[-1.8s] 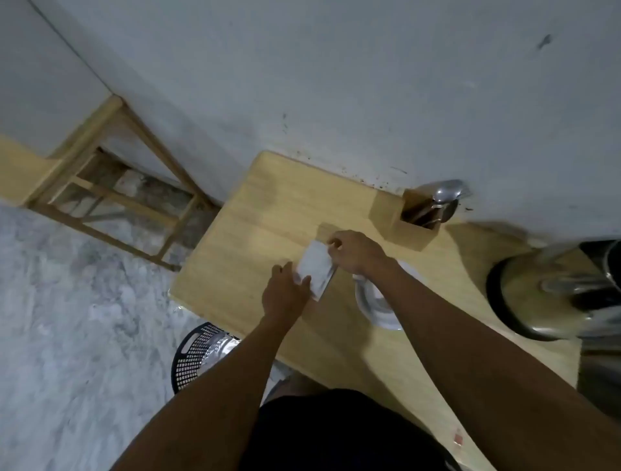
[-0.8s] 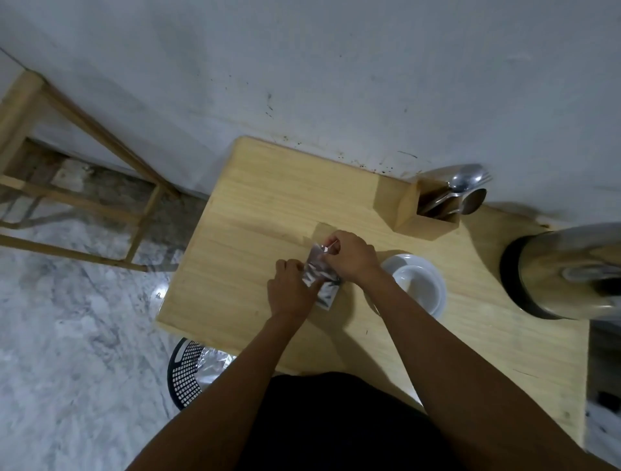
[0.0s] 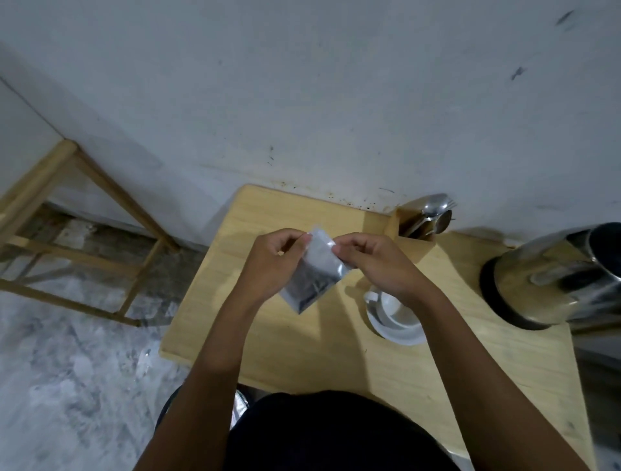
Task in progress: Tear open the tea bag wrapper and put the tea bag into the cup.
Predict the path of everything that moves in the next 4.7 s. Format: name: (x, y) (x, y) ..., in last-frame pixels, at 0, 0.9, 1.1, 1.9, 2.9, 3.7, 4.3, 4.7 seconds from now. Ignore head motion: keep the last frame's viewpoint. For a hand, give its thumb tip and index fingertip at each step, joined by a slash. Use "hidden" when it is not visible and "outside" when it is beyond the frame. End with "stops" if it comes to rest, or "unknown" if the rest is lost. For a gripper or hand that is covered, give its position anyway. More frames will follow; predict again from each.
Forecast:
silver foil sachet: (312, 272) (327, 290) (328, 290) (334, 280) (336, 289) (334, 291) (345, 287) (348, 298)
left hand: (309, 237)/(315, 247) (333, 253)/(340, 258) (334, 249)/(341, 255) (330, 240)/(335, 255) (336, 238)/(346, 250) (342, 253)/(348, 270) (349, 249)/(362, 259) (356, 261)/(359, 275)
right hand: (336, 247)/(327, 246) (340, 244)/(337, 249) (339, 247)/(336, 251) (338, 242)/(341, 246) (342, 246)/(343, 245) (346, 258)/(345, 258) (366, 255)/(363, 252) (366, 260)/(362, 254)

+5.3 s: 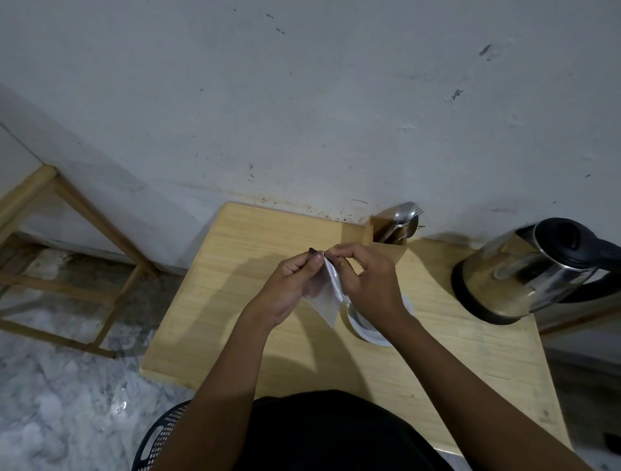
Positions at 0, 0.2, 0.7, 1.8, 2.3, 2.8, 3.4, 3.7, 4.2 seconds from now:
silver foil sachet: (324, 288) (324, 289) (322, 293) (317, 295) (301, 290) (280, 278) (262, 286) (276, 283) (276, 286)
small foil strip: hidden hidden hidden hidden (324, 272) (353, 269) (298, 298) (315, 274) (305, 308)
left hand: (324, 256)/(336, 259) (324, 255)/(338, 261) (324, 263)/(334, 272) (327, 258)/(333, 268) (308, 255)/(312, 268) (272, 250)/(282, 257) (253, 261)/(261, 264) (267, 258)/(275, 269) (271, 257)/(274, 271)
right hand: (339, 256)/(333, 252) (338, 258)/(334, 254) (337, 265)/(335, 263) (329, 260)/(332, 264) (337, 264)/(337, 267) (370, 269)/(370, 270) (305, 281)/(307, 283) (329, 266)/(322, 263) (324, 267)/(320, 266)

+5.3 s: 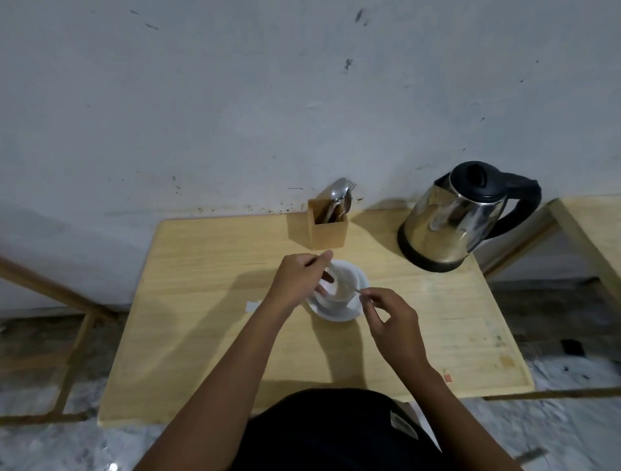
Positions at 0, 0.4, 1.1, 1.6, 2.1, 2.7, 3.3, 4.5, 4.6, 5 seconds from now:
silver foil sachet: (338, 284) (348, 275) (344, 270) (347, 266) (343, 267) (340, 261) (342, 263) (344, 267) (342, 265) (345, 259)
left hand: (329, 251)/(331, 272) (314, 287)/(317, 273) (314, 289)/(315, 284) (317, 290)/(319, 284) (328, 264)/(331, 262) (321, 265)/(322, 266) (324, 266)/(324, 267) (328, 264)/(326, 263) (328, 264)/(326, 264) (305, 243)/(313, 266)
right hand: (366, 303)/(362, 296) (368, 283)/(364, 280) (364, 268)/(363, 266) (365, 267)/(364, 263) (357, 266)/(356, 260) (361, 262)/(358, 258) (365, 261)/(362, 259) (364, 263)/(361, 261) (361, 264)/(359, 262) (370, 268)/(366, 262)

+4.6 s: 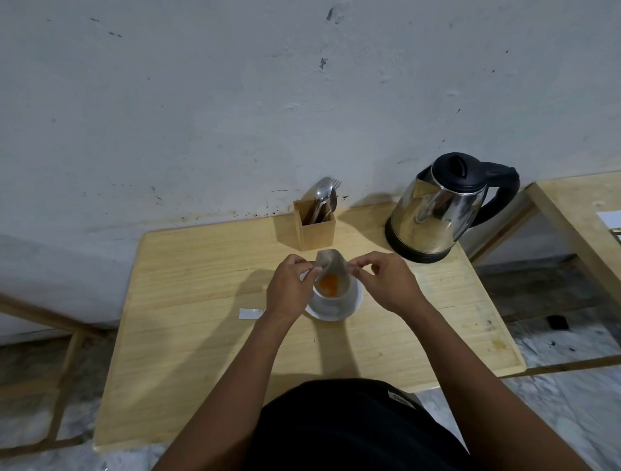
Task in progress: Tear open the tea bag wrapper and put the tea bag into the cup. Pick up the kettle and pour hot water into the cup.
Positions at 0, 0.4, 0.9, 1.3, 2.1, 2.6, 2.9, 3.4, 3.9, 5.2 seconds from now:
silver foil sachet: (332, 265) (334, 259) (321, 271) (284, 273) (264, 295) (260, 300) stops
steel electric kettle: (441, 207) (441, 207) (441, 207) (441, 207) (441, 207) (441, 207) (441, 207) (441, 207) (441, 207) (445, 194)
left hand: (318, 265)/(316, 265) (293, 247)/(303, 268) (309, 272)/(313, 282) (273, 283)/(275, 286) (277, 314)/(268, 299) (312, 281)/(303, 271) (313, 281)/(312, 277) (310, 282)/(310, 283) (309, 284)/(320, 290) (311, 281)/(316, 284)
right hand: (351, 263)/(348, 261) (360, 267)/(356, 261) (334, 267)/(328, 265) (317, 268)/(317, 260) (320, 297)/(332, 261) (373, 280)/(377, 279) (433, 253)/(440, 250) (492, 179)/(502, 166) (488, 159)/(490, 187) (505, 150)/(516, 185)

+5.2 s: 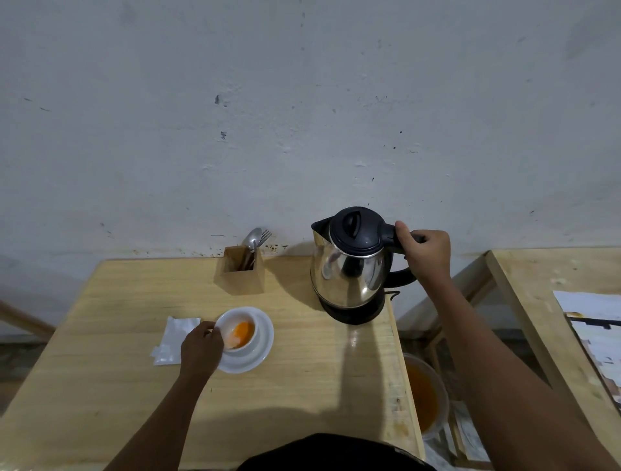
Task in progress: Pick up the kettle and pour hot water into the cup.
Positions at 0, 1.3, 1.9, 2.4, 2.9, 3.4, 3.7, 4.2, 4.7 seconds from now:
steel electric kettle: (352, 258) (291, 304) (292, 297) (296, 289) (300, 289) (299, 283) (299, 283) (299, 284) (296, 293)
right hand: (394, 224)/(415, 258) (231, 279)/(246, 268) (225, 287)/(243, 271) (227, 281)/(246, 266) (230, 281)/(250, 264) (226, 278)/(251, 261) (225, 277)/(252, 260) (228, 273)/(250, 259) (239, 260)/(263, 259)

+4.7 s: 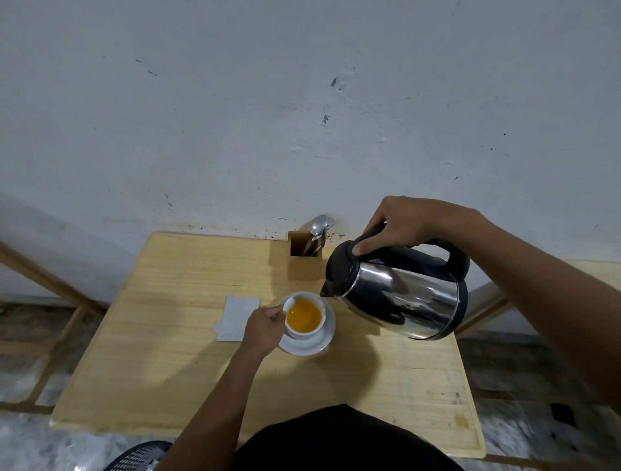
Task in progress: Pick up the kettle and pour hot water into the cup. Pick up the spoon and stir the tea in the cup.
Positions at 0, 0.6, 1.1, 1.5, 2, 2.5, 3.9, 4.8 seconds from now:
steel electric kettle: (396, 286) (419, 272) (426, 265) (419, 264) (421, 266) (422, 266) (432, 266) (432, 266)
metal spoon: hidden hidden hidden hidden hidden hidden (322, 239) (318, 321)
left hand: (282, 311)/(282, 304) (281, 310)/(289, 314) (281, 309)/(290, 314) (280, 310)/(287, 319) (284, 309)/(282, 308) (282, 310)/(287, 317) stops
right hand: (351, 248)/(362, 249) (479, 214)/(475, 249) (501, 230)/(489, 259) (487, 230)/(483, 260) (506, 222)/(482, 246) (469, 227)/(478, 226) (330, 237)/(335, 238) (323, 320)/(331, 323)

